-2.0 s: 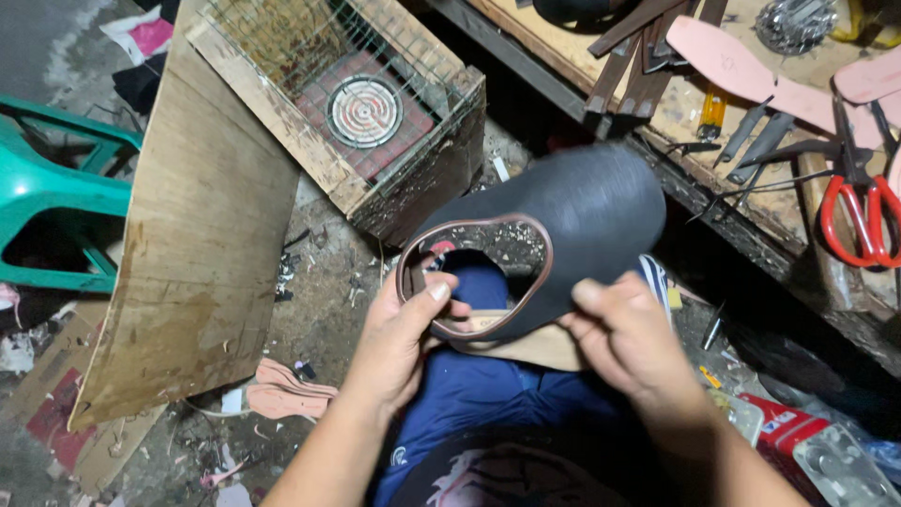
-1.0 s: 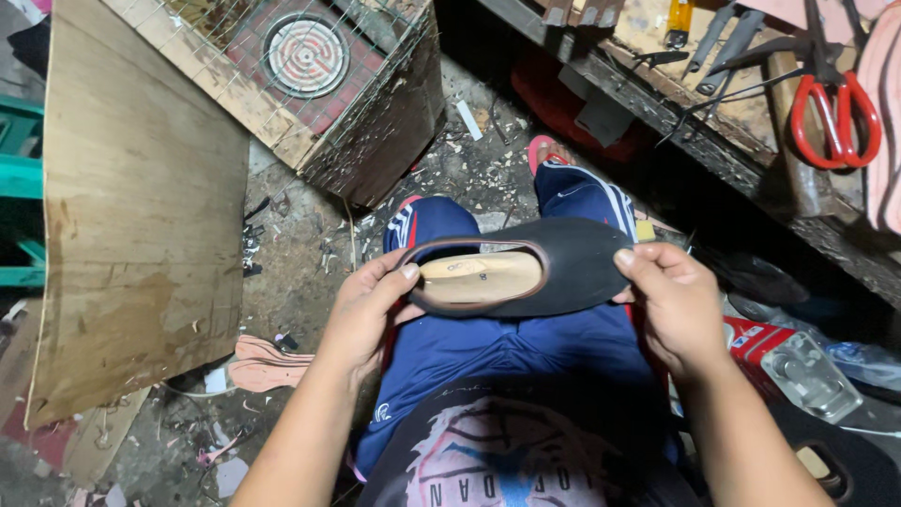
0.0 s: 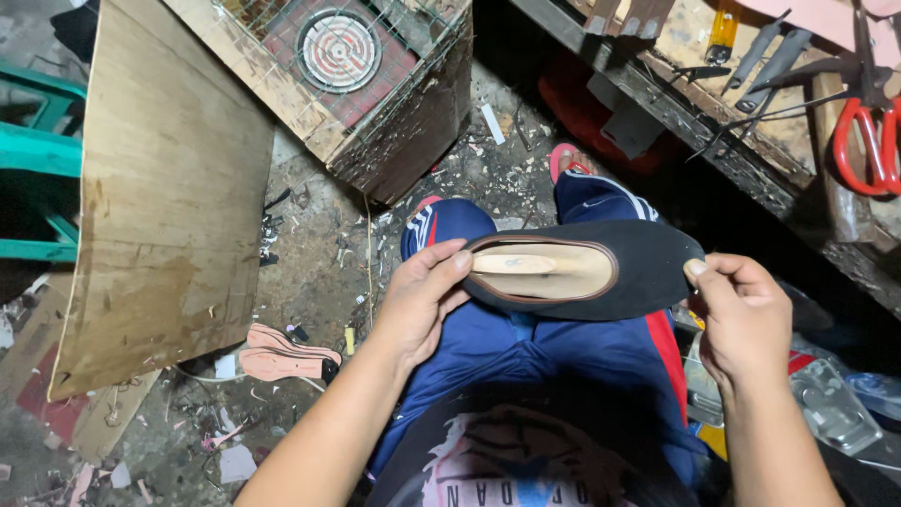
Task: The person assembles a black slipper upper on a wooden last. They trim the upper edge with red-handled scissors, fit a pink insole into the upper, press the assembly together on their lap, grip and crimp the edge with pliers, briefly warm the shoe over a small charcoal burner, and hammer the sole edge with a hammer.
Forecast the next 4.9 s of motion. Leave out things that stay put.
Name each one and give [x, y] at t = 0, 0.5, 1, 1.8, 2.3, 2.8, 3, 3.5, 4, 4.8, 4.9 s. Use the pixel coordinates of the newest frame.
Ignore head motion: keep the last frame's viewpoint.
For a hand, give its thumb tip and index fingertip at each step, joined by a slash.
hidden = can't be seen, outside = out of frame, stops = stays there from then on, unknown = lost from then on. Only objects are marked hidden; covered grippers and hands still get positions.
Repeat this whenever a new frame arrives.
black leather slipper upper: [605, 270] [621, 270] [617, 271] [621, 275] [648, 266] [599, 276] [592, 273] [481, 191] [469, 229] [463, 226] [471, 222]
wooden shoe last with pink insole: [566, 270] [579, 267] [576, 267] [580, 269] [612, 296] [586, 322] [582, 323] [483, 219] [459, 223] [461, 226] [460, 218]
left hand: [460, 257]/[465, 244] [484, 249]/[489, 242] [478, 245]/[495, 239] [481, 247]/[491, 246] [515, 328]/[534, 278] [614, 215]/[599, 203] [612, 209]/[594, 203] [433, 107]/[446, 115] [403, 155]/[414, 158] [397, 174]/[412, 174] [391, 175]/[407, 172]
right hand: [697, 268]/[701, 266] [697, 271]/[700, 270] [695, 270]/[700, 268] [700, 269]/[700, 270] [744, 219]/[741, 218] [620, 165]/[610, 156] [627, 161]/[621, 156] [583, 222]/[553, 224] [544, 286]/[551, 258] [516, 307]/[536, 261] [534, 288]/[567, 240]

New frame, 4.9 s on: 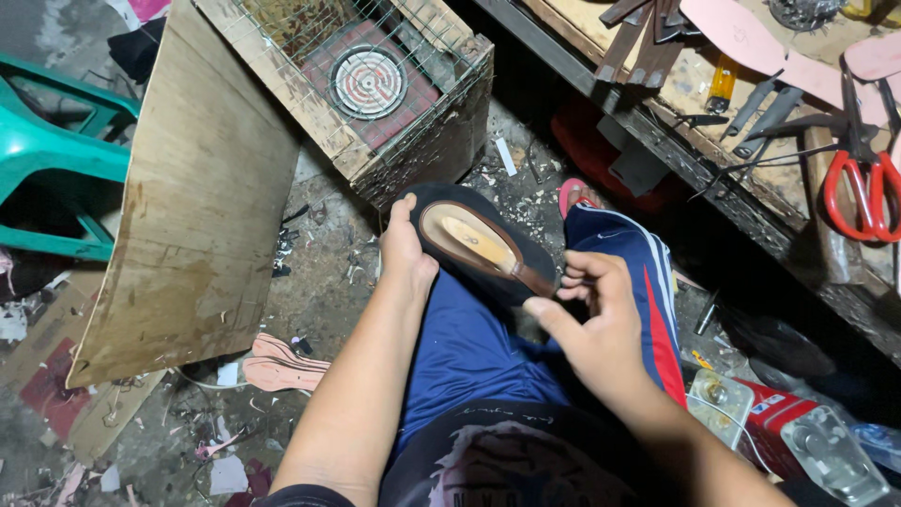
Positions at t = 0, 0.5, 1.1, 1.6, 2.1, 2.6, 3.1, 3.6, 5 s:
black leather slipper upper: [481, 244] [478, 246] [478, 240] [475, 239] [471, 238] [373, 183] [378, 233] [388, 219] [566, 306]
wooden shoe last with pink insole: [472, 239] [454, 247] [454, 238] [450, 239] [453, 244] [408, 212] [400, 245] [422, 256] [562, 308]
left hand: [410, 195]/[425, 193] [406, 199]/[430, 195] [400, 202]/[428, 192] [396, 206]/[425, 194] [401, 207]/[430, 196] [319, 146]/[319, 155] [326, 195]/[338, 197] [383, 204]/[355, 216] [582, 261]/[576, 251]
right hand: [538, 304]/[572, 261] [532, 308]/[535, 301] [518, 307]/[553, 277] [516, 280]/[527, 270] [488, 298]/[500, 272] [489, 299]/[500, 248] [461, 307]/[473, 273] [460, 264]/[471, 227] [601, 229]/[591, 236]

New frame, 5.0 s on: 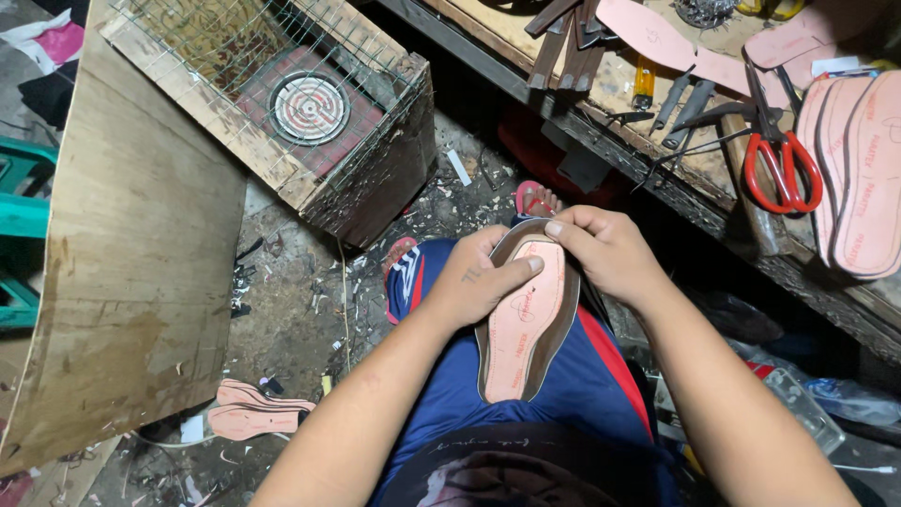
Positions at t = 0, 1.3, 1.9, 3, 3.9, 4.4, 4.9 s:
black leather slipper upper: [528, 310] [480, 249] [420, 230] [419, 239] [489, 324] [470, 256] [401, 238]
wooden shoe last with pink insole: [525, 313] [477, 256] [418, 238] [418, 247] [458, 299] [461, 281] [406, 277]
gray-handled lasting pliers: [680, 107] [680, 107] hidden [743, 7] [618, 373] [521, 285] [428, 253]
left hand: [537, 264]/[530, 255] [472, 219]/[479, 181] [412, 194]/[420, 161] [412, 214]/[414, 175] [544, 357]/[568, 312] [488, 276]/[480, 228] [383, 226]/[394, 200]
right hand: [551, 230]/[543, 238] [662, 132]/[688, 116] [658, 106]/[687, 82] [772, 88]/[743, 78] [606, 420]/[593, 367] [501, 313]/[528, 297] [421, 265]/[445, 246]

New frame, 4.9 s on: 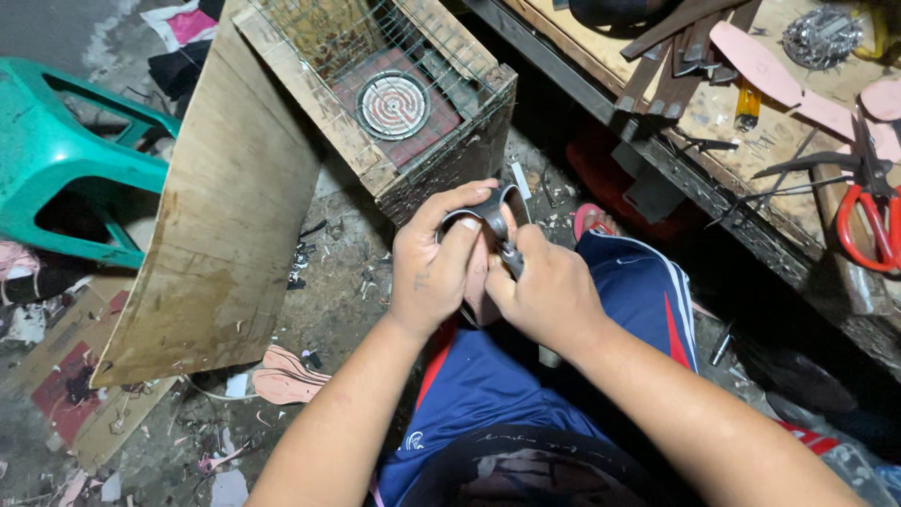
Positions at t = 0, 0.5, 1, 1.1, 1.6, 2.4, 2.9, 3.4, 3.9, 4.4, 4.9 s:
black leather slipper upper: [481, 232] [471, 259] [458, 267] [461, 258] [485, 268] [504, 240] [487, 236] [498, 235] [590, 352] [585, 351] [596, 351]
wooden shoe last with pink insole: [480, 270] [476, 293] [465, 299] [464, 285] [489, 290] [503, 254] [493, 251] [501, 250] [582, 349] [577, 348] [589, 348]
gray-handled lasting pliers: [507, 251] [505, 296] [492, 318] [499, 308] [629, 434] stops
wooden-handled cobbler's hammer: [838, 225] [838, 225] [838, 225] [838, 225] [838, 225] [838, 225] [838, 197] [873, 180] [747, 347] [746, 371] outside
left hand: [467, 220]/[482, 196] [455, 278]/[476, 230] [451, 270]/[469, 247] [442, 260]/[452, 229] [455, 263]/[465, 220] [474, 211]/[479, 181] [461, 203]/[457, 165] [498, 232]/[482, 179] [640, 318]/[640, 313] [632, 316]/[632, 313] [623, 324]/[626, 307]
right hand: [492, 263]/[517, 248] [503, 335]/[531, 313] [488, 352]/[508, 325] [501, 346]/[509, 314] [647, 434]/[654, 391] outside [811, 241]/[857, 191] [832, 232]/[882, 211] [711, 364]/[717, 346] [701, 368]/[707, 340] outside

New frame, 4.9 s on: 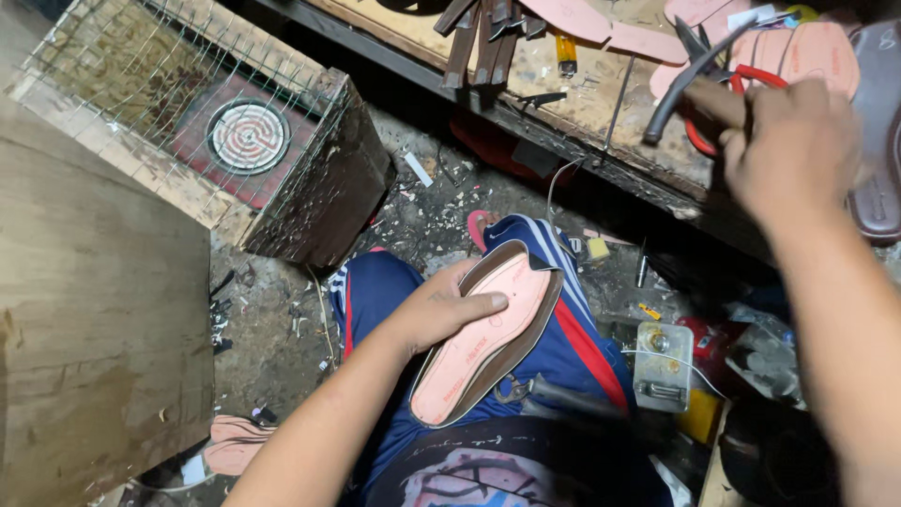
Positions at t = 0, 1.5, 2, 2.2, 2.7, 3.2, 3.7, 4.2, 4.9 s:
black leather slipper upper: [489, 335] [466, 314] [466, 325] [465, 327] [493, 349] [460, 314] [459, 338] [453, 343] [466, 307]
wooden shoe last with pink insole: [481, 335] [473, 365] [473, 380] [471, 380] [500, 401] [466, 311] [426, 322] [421, 326] [455, 315]
gray-handled lasting pliers: [549, 394] [549, 394] [549, 394] [549, 394] [549, 394] [547, 417] [551, 340] [536, 345] [510, 322]
wooden-handled cobbler's hammer: [725, 106] [718, 143] stops
left hand: [503, 302]/[508, 282] [449, 315]/[446, 286] [413, 317]/[434, 311] [417, 313]/[438, 307] [445, 331]/[524, 314] [508, 327]/[488, 281] [487, 346]/[479, 312] [489, 357]/[483, 329] [471, 328]/[468, 281]
right hand: [733, 143]/[755, 122] [526, 306]/[518, 288] [521, 299]/[518, 297] [511, 298]/[504, 298] [527, 307]/[506, 293] [546, 439]/[546, 407] [548, 382]/[542, 316] [532, 383]/[537, 344] [517, 360]/[535, 342]

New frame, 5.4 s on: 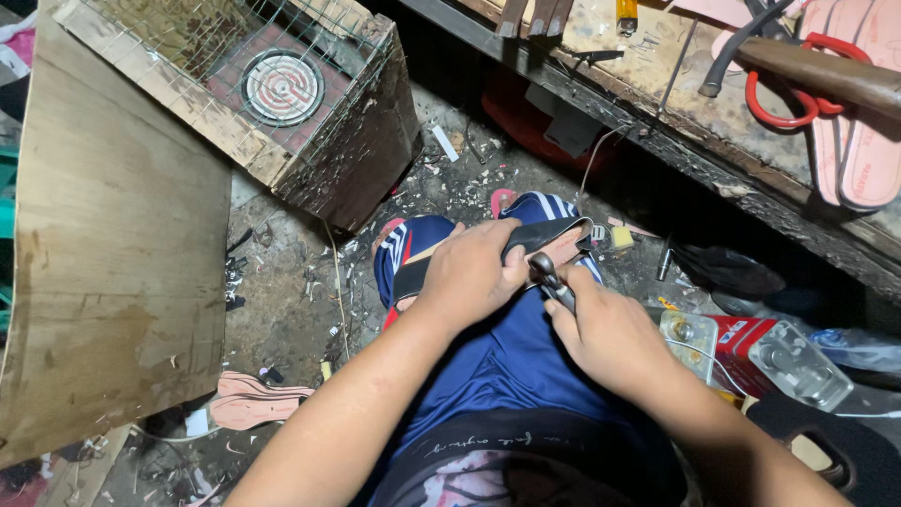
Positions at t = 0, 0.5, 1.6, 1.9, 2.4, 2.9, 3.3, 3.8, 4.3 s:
black leather slipper upper: [507, 249] [514, 246] [435, 286] [425, 295] [468, 276] [451, 253] [466, 255] [469, 246] [465, 241]
wooden shoe last with pink insole: [500, 261] [514, 256] [441, 308] [429, 317] [459, 245] [461, 263] [470, 262] stops
gray-handled lasting pliers: [553, 283] [541, 280] [477, 296] [450, 306] [470, 356] [432, 310] [439, 327] [433, 320] [416, 297]
left hand: [519, 257]/[514, 223] [520, 269]/[521, 227] [419, 313]/[412, 268] [410, 326]/[406, 282] [419, 336]/[432, 300] [405, 300]/[403, 265] [414, 301]/[420, 262] [423, 279]/[426, 245] [422, 302]/[420, 247]
right hand: [552, 309]/[565, 279] [543, 304]/[554, 283] [472, 285]/[475, 257] [460, 290]/[467, 256] [483, 364]/[485, 346] [441, 306]/[460, 290] [463, 339]/[479, 318] [465, 334]/[475, 313] [451, 314]/[453, 289]

